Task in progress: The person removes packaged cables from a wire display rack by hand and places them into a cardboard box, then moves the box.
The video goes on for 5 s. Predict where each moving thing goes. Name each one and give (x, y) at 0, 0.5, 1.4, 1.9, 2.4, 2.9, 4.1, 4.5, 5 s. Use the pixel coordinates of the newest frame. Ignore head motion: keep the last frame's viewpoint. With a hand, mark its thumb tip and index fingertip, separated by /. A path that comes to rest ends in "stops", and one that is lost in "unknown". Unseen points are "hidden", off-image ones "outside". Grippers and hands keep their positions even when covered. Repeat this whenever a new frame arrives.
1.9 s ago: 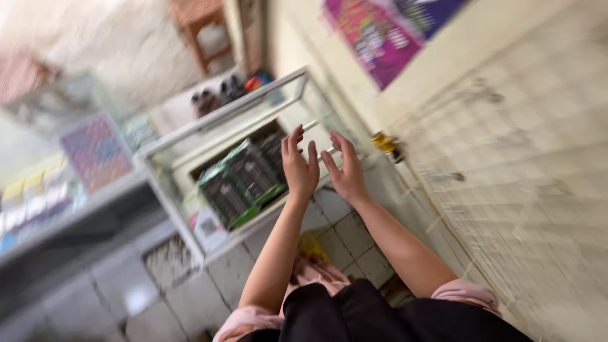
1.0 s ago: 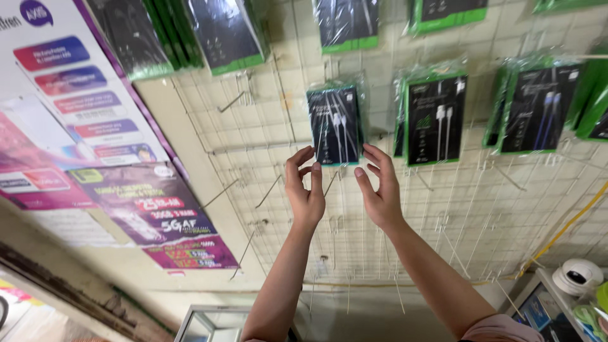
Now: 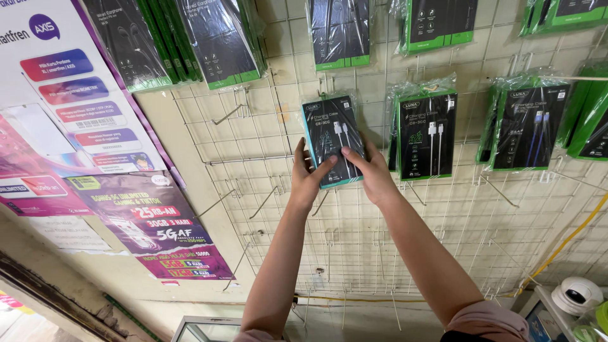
left hand: (332, 159)/(301, 140) (321, 150)/(328, 146) (291, 146)/(325, 143) (293, 143)/(325, 135) (314, 145)/(306, 116) (327, 141)/(312, 121) (321, 139)/(310, 120) (321, 141)/(309, 120) (319, 143)/(301, 116)
right hand: (347, 151)/(352, 134) (349, 151)/(343, 142) (352, 158)/(350, 142) (352, 159)/(348, 139) (352, 158)/(349, 141) (342, 96)/(354, 91) (319, 90)/(310, 89) (335, 57)/(314, 87) (345, 57)/(319, 78)

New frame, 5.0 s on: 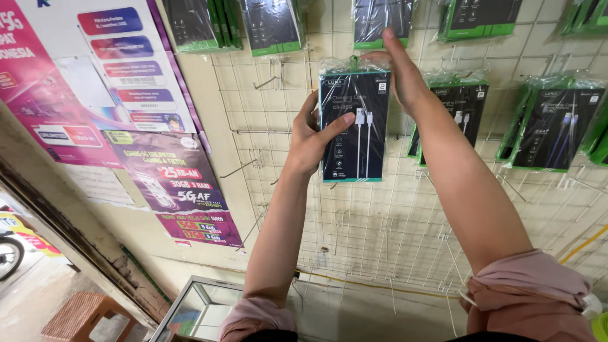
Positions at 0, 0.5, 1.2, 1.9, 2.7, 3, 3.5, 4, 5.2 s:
bunch of teal-edged cable packs: (353, 124) (312, 198) (193, 334) outside outside outside stops
left hand: (350, 118)/(335, 90) (306, 195)/(291, 164) (189, 333)/(175, 330) outside outside outside (305, 266)/(303, 253) (356, 196)/(348, 177) (352, 177)/(348, 166)
right hand: (391, 33)/(359, 55) (317, 179)/(335, 137) outside/(212, 325) outside outside/(199, 339) (203, 337)/(206, 323) (320, 274)/(317, 251) (386, 204)/(395, 186) (378, 178)/(402, 157)

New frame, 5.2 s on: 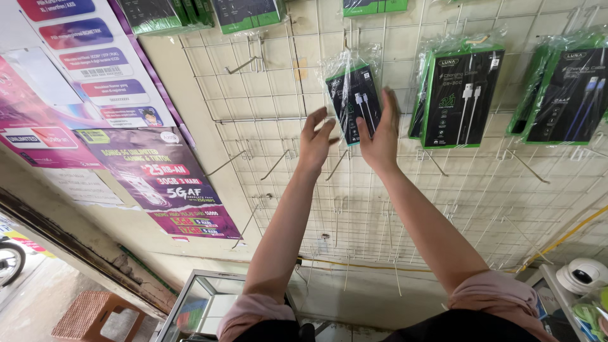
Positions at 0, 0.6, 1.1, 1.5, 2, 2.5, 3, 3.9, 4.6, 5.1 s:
bunch of teal and green cable packs: (355, 103) (349, 113) (347, 118) (349, 118) (347, 117) (347, 115) (313, 151) (214, 316) outside outside
left hand: (332, 123)/(328, 112) (337, 98)/(316, 85) (341, 93)/(326, 87) (338, 95)/(325, 88) (338, 94)/(326, 75) (342, 96)/(325, 72) (305, 142)/(279, 118) (220, 337)/(208, 333) outside outside
right hand: (360, 119)/(385, 90) (357, 108)/(381, 83) (358, 110)/(353, 103) (358, 112)/(360, 101) (414, 59)/(358, 43) (400, 58)/(353, 51) (324, 162)/(338, 103) (219, 324)/(216, 305) outside/(197, 333) outside/(204, 331)

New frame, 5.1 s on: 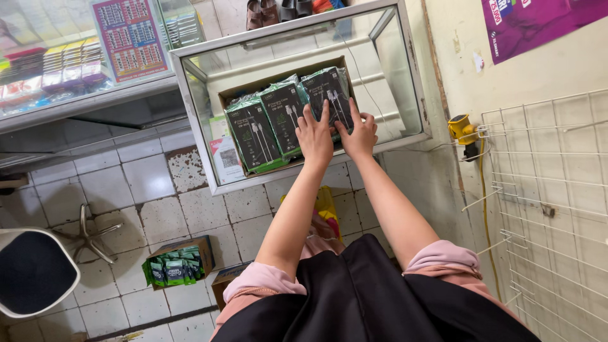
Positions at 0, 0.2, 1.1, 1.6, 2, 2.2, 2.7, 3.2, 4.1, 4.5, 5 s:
bunch of teal and green cable packs: (328, 102) (321, 113) stops
right hand: (336, 125)/(351, 101) (349, 118)/(371, 92) unknown

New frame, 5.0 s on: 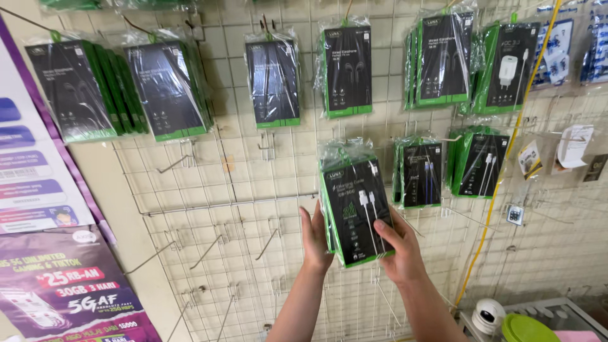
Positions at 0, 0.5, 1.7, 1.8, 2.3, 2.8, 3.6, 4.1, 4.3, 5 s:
bunch of green-edged cable packs: (357, 210) (287, 279) outside outside outside outside outside stops
left hand: (300, 210)/(333, 192) (288, 309)/(262, 273) outside outside outside outside outside outside outside (368, 290)/(343, 265)
right hand: (378, 222)/(370, 201) (310, 289)/(303, 260) outside outside outside outside outside outside outside (387, 285)/(402, 261)

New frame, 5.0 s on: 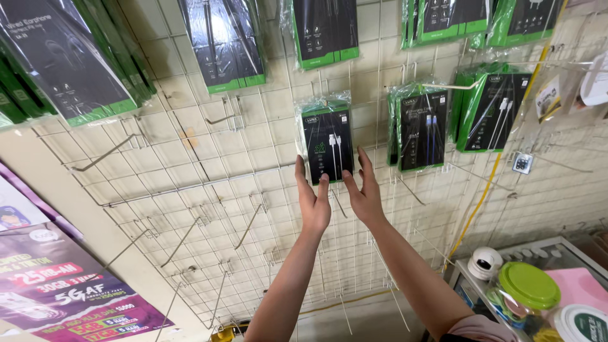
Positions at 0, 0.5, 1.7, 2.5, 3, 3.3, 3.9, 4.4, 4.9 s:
bunch of green-edged cable packs: (327, 143) (328, 146) (332, 160) (302, 233) outside outside outside outside outside
left hand: (324, 175)/(299, 155) (307, 159)/(304, 150) (279, 111)/(316, 100) (233, 203)/(276, 180) outside outside outside outside outside
right hand: (346, 173)/(361, 148) (340, 151)/(336, 146) (353, 161)/(343, 151) (326, 230)/(315, 204) (189, 340)/(185, 313) outside outside outside outside

